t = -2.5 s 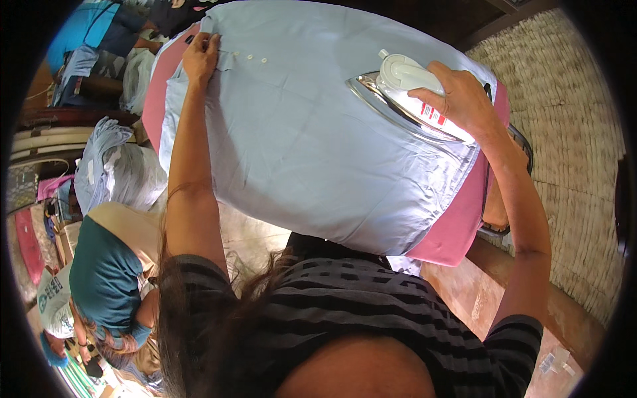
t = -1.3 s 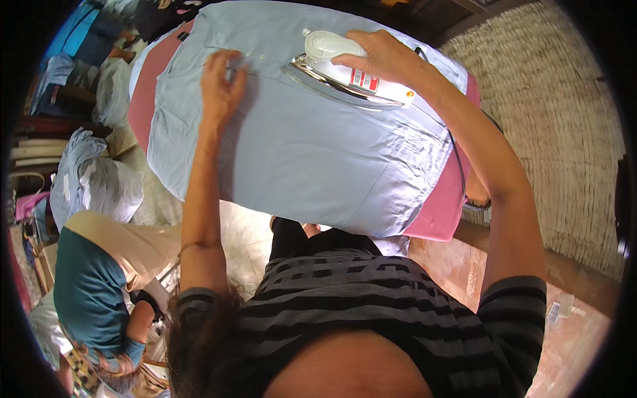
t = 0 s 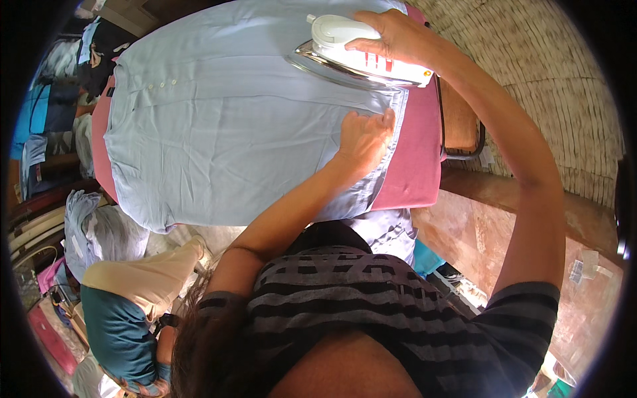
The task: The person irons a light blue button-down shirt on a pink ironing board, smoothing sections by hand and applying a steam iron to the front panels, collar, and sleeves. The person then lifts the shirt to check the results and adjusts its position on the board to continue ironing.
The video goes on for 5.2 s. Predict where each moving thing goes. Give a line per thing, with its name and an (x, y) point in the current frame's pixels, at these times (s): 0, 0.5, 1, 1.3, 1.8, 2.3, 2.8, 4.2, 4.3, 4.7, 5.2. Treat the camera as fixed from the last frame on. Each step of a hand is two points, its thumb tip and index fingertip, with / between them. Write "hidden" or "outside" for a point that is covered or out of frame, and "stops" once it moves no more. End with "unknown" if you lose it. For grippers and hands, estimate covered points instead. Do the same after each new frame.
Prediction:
white clothes iron: (362, 56) (383, 62) (394, 78) (395, 91) (395, 93) (386, 98) (344, 70) (300, 70) (292, 68) (293, 69) (296, 72)
left hand: (382, 131)/(385, 118) (383, 125)/(383, 124) (380, 134)/(384, 129) (352, 126)/(358, 120) (319, 104)/(324, 103) (320, 106)/(324, 105) (321, 117)/(326, 110) (239, 100)/(239, 94) (237, 100)/(237, 97) (147, 97)/(132, 95) (135, 88)/(131, 95)
right hand: (346, 48)/(355, 30) (375, 53)/(390, 40) (382, 64)/(403, 50) (387, 72)/(409, 59) (387, 70)/(412, 66) (375, 79)/(401, 72) (331, 52)/(365, 46) (291, 65)/(318, 46) (284, 64)/(311, 47) (286, 66)/(315, 47) (291, 68)/(320, 49)

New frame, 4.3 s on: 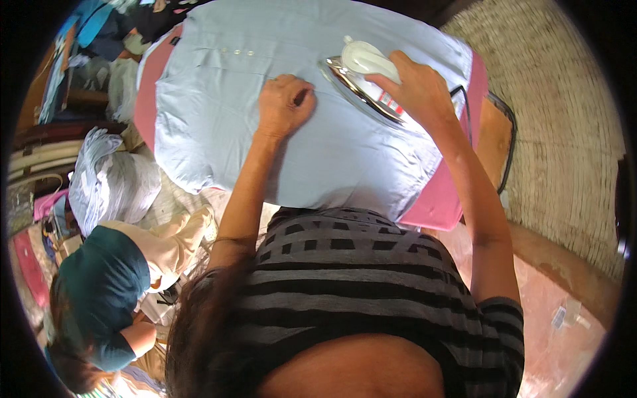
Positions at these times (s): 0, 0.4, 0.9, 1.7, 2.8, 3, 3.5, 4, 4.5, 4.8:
white clothes iron: (372, 82) (372, 83) (375, 86) (300, 59) (367, 91) (371, 82) (379, 78) (385, 79) (378, 88) (370, 88)
light blue buttoned shirt: (314, 104) (314, 104) (308, 106) (305, 110) (306, 100) (306, 97) (292, 94) stops
left hand: (309, 91)/(310, 88) (214, 57)/(199, 50) (203, 44)/(195, 50) (204, 42)/(198, 47) (204, 43)/(197, 50) (207, 41)/(200, 47) (324, 90)/(324, 79) (342, 96)/(340, 91) (336, 100)/(335, 96) (331, 100)/(331, 96)
right hand: (368, 76)/(392, 69) (369, 78)/(396, 70) (372, 81)/(399, 73) (289, 55)/(311, 37) (359, 74)/(388, 72) (365, 70)/(388, 59) (372, 62)/(397, 56) (374, 62)/(398, 53) (372, 64)/(399, 70) (366, 62)/(394, 70)

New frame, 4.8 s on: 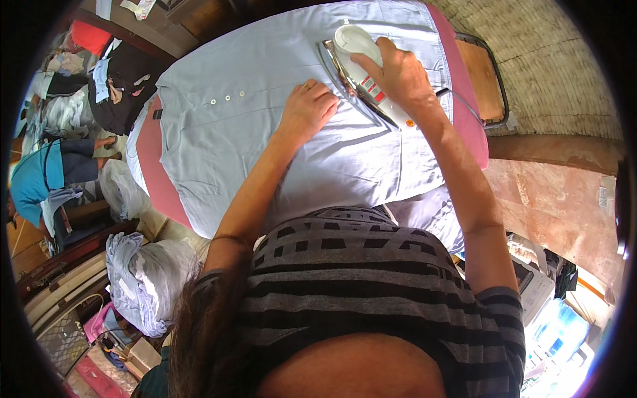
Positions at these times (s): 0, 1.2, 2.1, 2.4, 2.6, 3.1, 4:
white clothes iron: (368, 80) (387, 90) (394, 96) (381, 96) (372, 91) (355, 86) (315, 85)
left hand: (336, 105)/(335, 102) (284, 89)/(281, 88) (278, 90)/(275, 87) (279, 89)/(277, 86) (275, 92)/(276, 88) (197, 110)/(189, 124) (242, 96)/(236, 78)
right hand: (354, 58)/(379, 54) (388, 84)/(397, 62) (401, 94)/(403, 72) (386, 96)/(391, 74) (370, 91)/(383, 74) (351, 87)/(365, 69) (309, 84)/(326, 65)

